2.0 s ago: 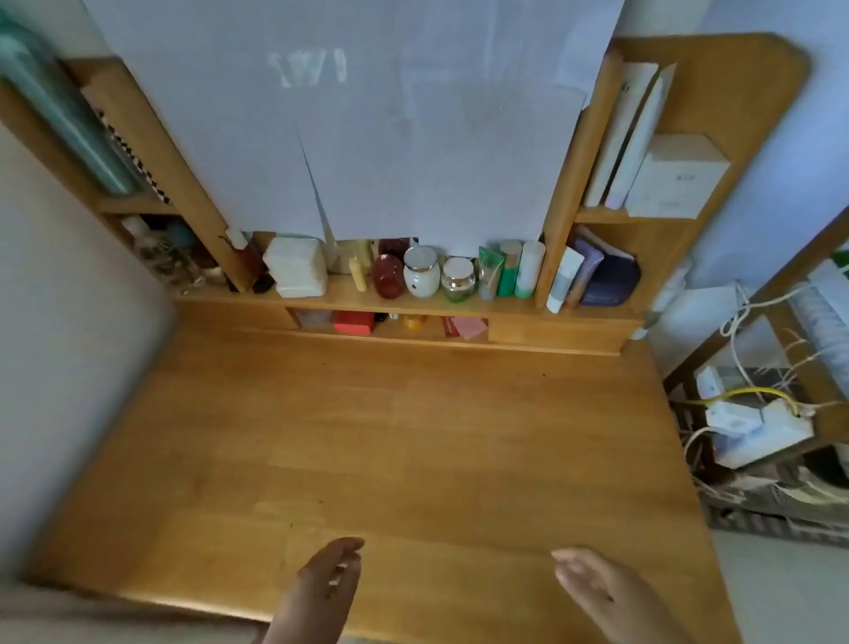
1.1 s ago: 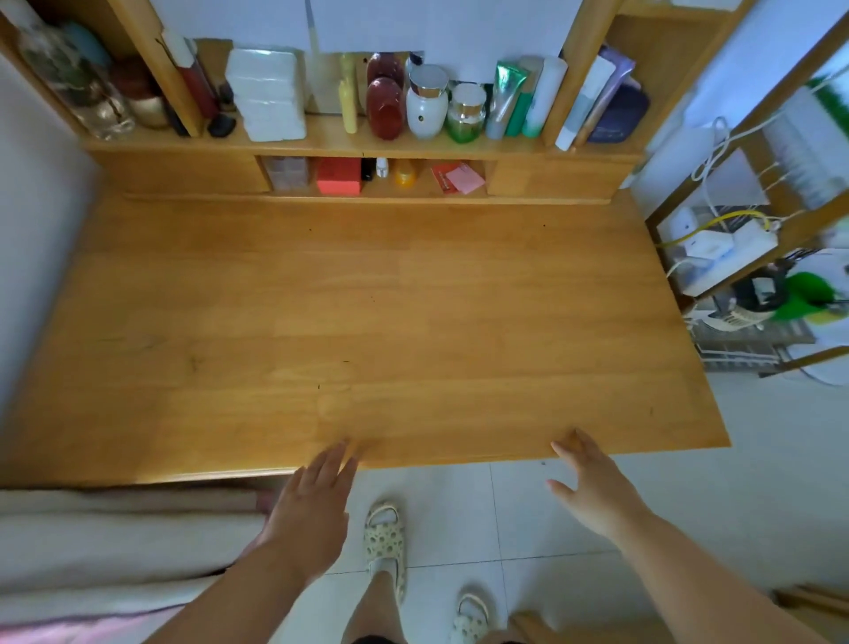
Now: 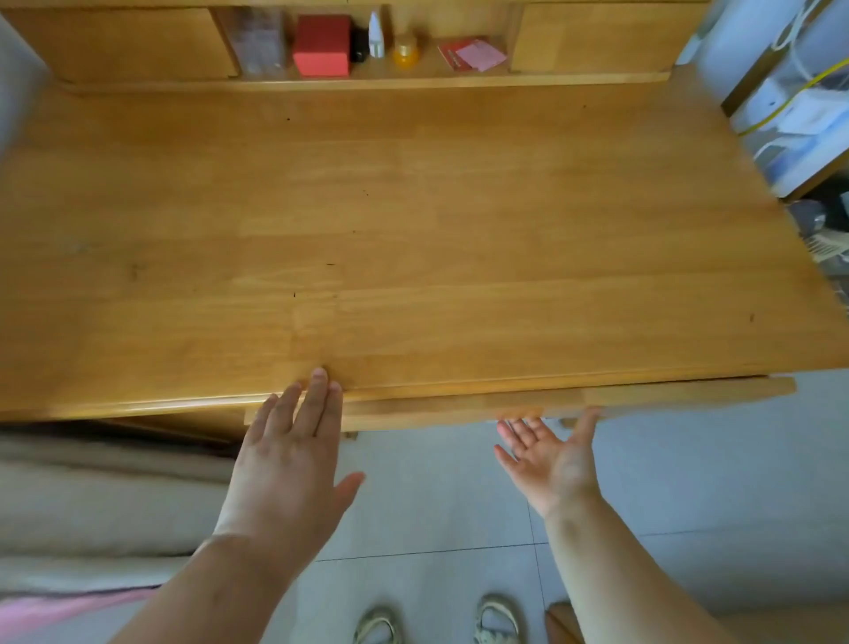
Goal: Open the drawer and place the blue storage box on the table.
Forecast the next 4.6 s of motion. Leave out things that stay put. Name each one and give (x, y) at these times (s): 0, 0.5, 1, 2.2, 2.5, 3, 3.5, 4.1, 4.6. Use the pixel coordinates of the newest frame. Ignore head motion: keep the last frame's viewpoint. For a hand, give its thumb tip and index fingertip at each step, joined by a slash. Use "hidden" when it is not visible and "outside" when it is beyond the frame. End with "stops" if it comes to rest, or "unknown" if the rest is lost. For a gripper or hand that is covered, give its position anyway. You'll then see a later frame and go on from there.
wooden drawer: (524, 402) (554, 473) (327, 542) stops
left hand: (362, 478)/(326, 379) (391, 515)/(324, 379) outside/(211, 636) unknown
right hand: (591, 403)/(513, 407) (619, 534)/(544, 536) outside unknown

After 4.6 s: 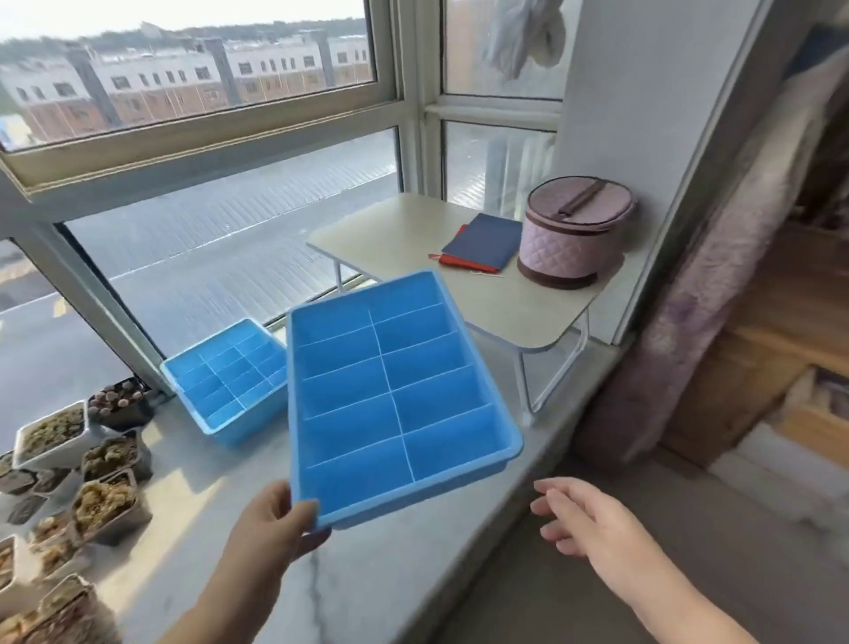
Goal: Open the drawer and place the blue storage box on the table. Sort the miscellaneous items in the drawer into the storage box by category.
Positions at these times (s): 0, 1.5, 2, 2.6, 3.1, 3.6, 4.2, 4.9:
wooden drawer: (847, 429) (847, 429) (847, 429) (847, 429) (847, 429) outside outside outside
blue divided storage box: (391, 392) outside outside outside stops
left hand: (315, 516)/(330, 495) outside outside outside outside outside outside outside
right hand: (548, 498)/(532, 495) outside outside outside outside outside outside outside

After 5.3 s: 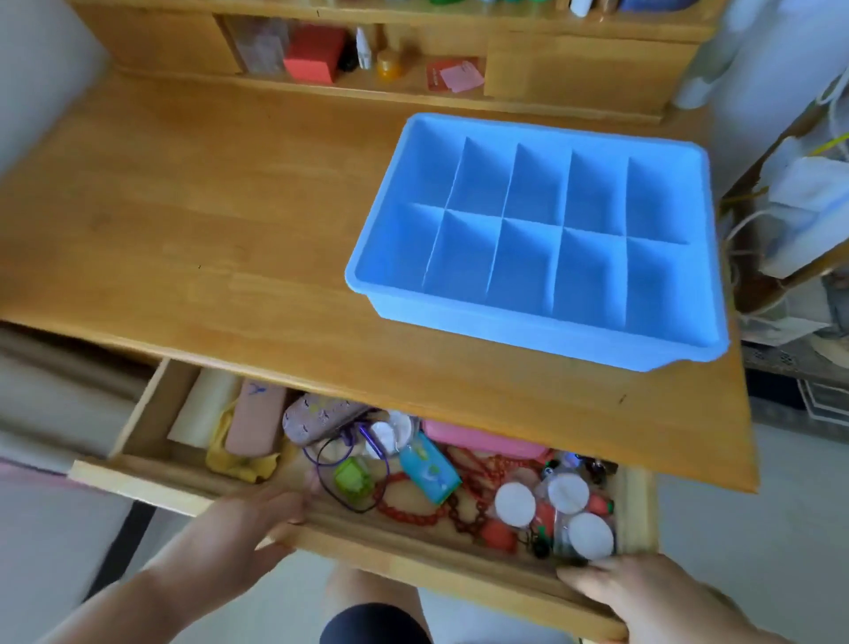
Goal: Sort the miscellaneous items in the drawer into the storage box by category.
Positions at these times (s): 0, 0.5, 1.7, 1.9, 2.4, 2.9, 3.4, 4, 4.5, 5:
wooden drawer: (371, 485) (373, 529) (380, 532) stops
wrapped white round pad: (515, 503) (515, 503) (514, 611) (511, 621) (593, 569) (665, 528) (723, 392) (687, 379) hidden hidden
wrapped white round pad: (568, 493) (568, 493) (568, 493) (568, 493) (568, 493) (525, 540) (589, 284) (629, 310) (641, 347) hidden
left hand: (286, 579)/(302, 538) (268, 627)/(276, 605) (509, 587)/(503, 539) (506, 593)/(502, 563) (529, 527)/(539, 540) (539, 568)/(549, 565) (617, 299)/(649, 289) (663, 313)/(678, 307) (690, 358)/(699, 346) (688, 582)/(683, 577)
right hand: outside outside (679, 396)/(659, 374) (692, 458)/(688, 413) (594, 548)/(593, 553) (679, 520)/(681, 516) (736, 349)/(754, 379) (717, 323)/(696, 286) (752, 350)/(721, 340) (769, 438)/(760, 411)

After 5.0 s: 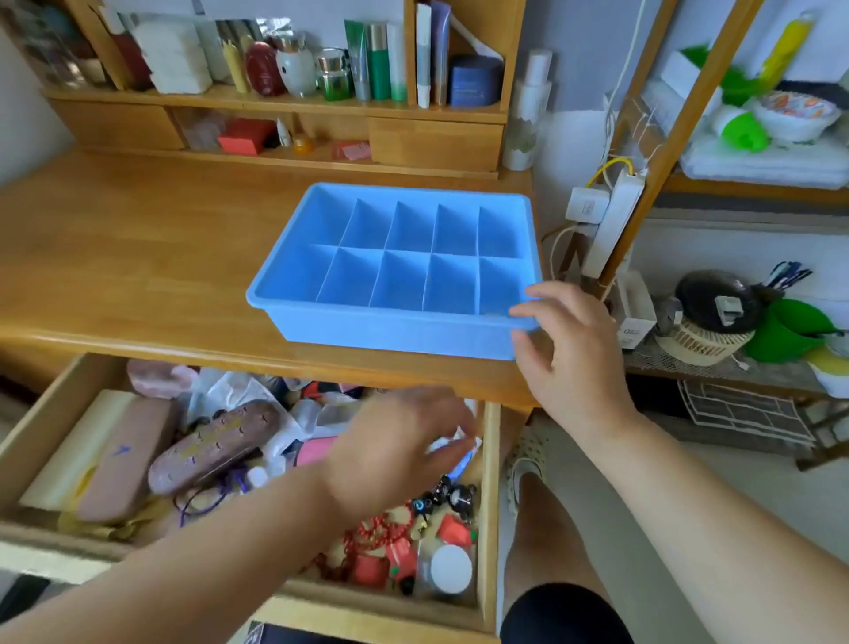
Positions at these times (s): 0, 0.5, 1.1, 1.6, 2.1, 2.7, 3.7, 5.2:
wrapped white round pad: (450, 568) (432, 537) (414, 503) (409, 507) (445, 373) (512, 304) hidden hidden
wrapped white round pad: (253, 484) (253, 484) (253, 484) (272, 475) (346, 389) (407, 270) (510, 302) (479, 329)
wrapped white round pad: (273, 473) (273, 473) (273, 473) hidden hidden hidden hidden (361, 389)
left hand: (469, 429)/(469, 430) (434, 553)/(435, 534) (259, 519)/(255, 494) (252, 479)/(261, 468) (340, 390)/(342, 372) (396, 265)/(393, 245) (407, 261)/(406, 243) (339, 422)/(354, 418)
right hand: (519, 326)/(515, 311) (461, 489)/(451, 478) (403, 503)/(429, 512) (399, 516)/(396, 516) (440, 379)/(444, 366) (513, 288)/(502, 297) (516, 296)/(514, 283) (364, 377)/(361, 380)

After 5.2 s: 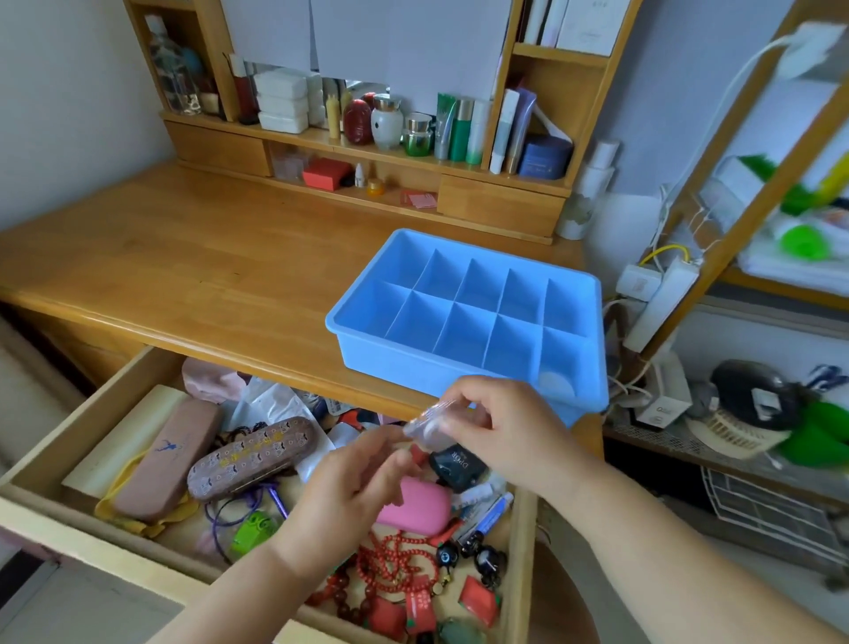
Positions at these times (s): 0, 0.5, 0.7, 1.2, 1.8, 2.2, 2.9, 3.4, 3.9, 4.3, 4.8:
wooden drawer: (292, 491) (292, 491) (292, 491) (297, 496) (298, 503) (285, 525) stops
wrapped white round pad: (434, 426) (558, 377) stops
light pink triangular case: hidden hidden hidden hidden (394, 427) (394, 427) (394, 427) (377, 442) (415, 505) (424, 504) (424, 504)
brown patterned glasses case: (252, 458) (252, 458) (252, 458) (252, 458) (252, 458) (252, 458) (245, 495) (250, 546) stops
flat white plastic packet: (292, 418) (292, 418) (292, 418) (292, 418) (292, 418) (292, 418) (277, 449) (292, 521) (286, 535) stops
plain pink cloth: hidden hidden hidden hidden hidden (274, 383) (274, 383) (274, 383) (286, 387) (275, 441) (287, 449)
left hand: (408, 454)/(417, 453) (340, 487)/(349, 464) (336, 486)/(345, 462) (279, 556)/(271, 553) (173, 643)/(196, 568) (189, 596)/(167, 611) (276, 521)/(272, 453) (281, 498)/(292, 469) (329, 418)/(334, 392) (288, 478)/(304, 455) (223, 426)/(223, 391)
right hand: (436, 415)/(434, 418) (563, 356)/(554, 357) (556, 366)/(547, 361) (409, 620)/(414, 630) outside (385, 627)/(379, 625) (373, 515)/(379, 494) (389, 458)/(374, 432) (392, 463)/(389, 460) (349, 430)/(373, 394) (333, 399)/(363, 395)

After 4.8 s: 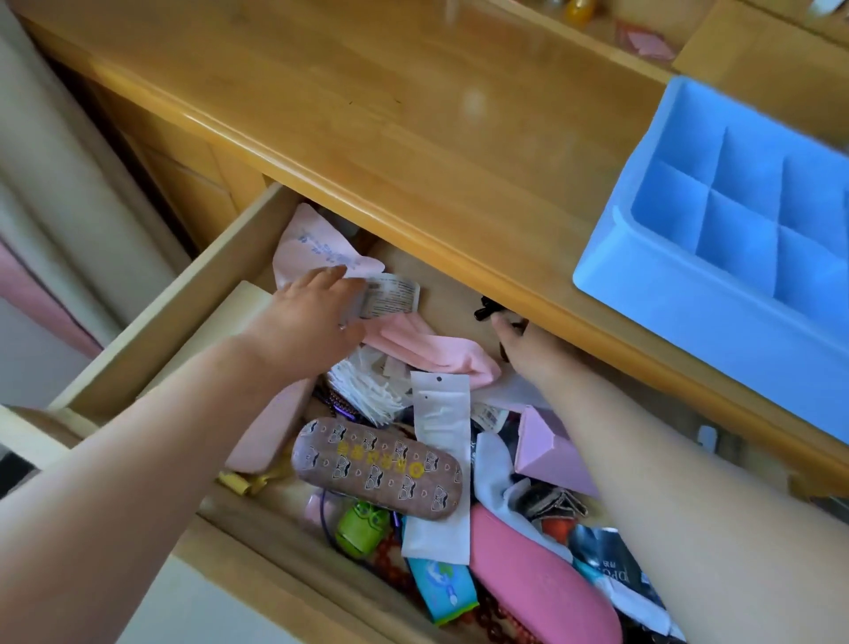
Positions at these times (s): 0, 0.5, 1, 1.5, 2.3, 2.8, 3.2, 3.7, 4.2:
light pink triangular case: (554, 451) (554, 451) (554, 451) (554, 451) (554, 451) (554, 451) (554, 451) (554, 451) (570, 471)
pink cloth with blue print: (318, 250) (318, 250) (318, 250) (279, 286) (269, 285) stops
left hand: (365, 319)/(361, 272) (278, 307)/(290, 274) (246, 306)/(264, 257) (241, 279)/(257, 252) (429, 360)/(428, 310) (467, 371)/(469, 322) (489, 399)/(485, 364) (479, 405)/(475, 366) (463, 480)/(477, 413)
right hand: (493, 314)/(519, 314) (422, 288)/(447, 254) (343, 239)/(386, 205) (346, 311)/(356, 249) (613, 401)/(642, 381) (634, 390)/(643, 380) (649, 414)/(655, 403) (554, 361)/(546, 350) (599, 550)/(602, 434)

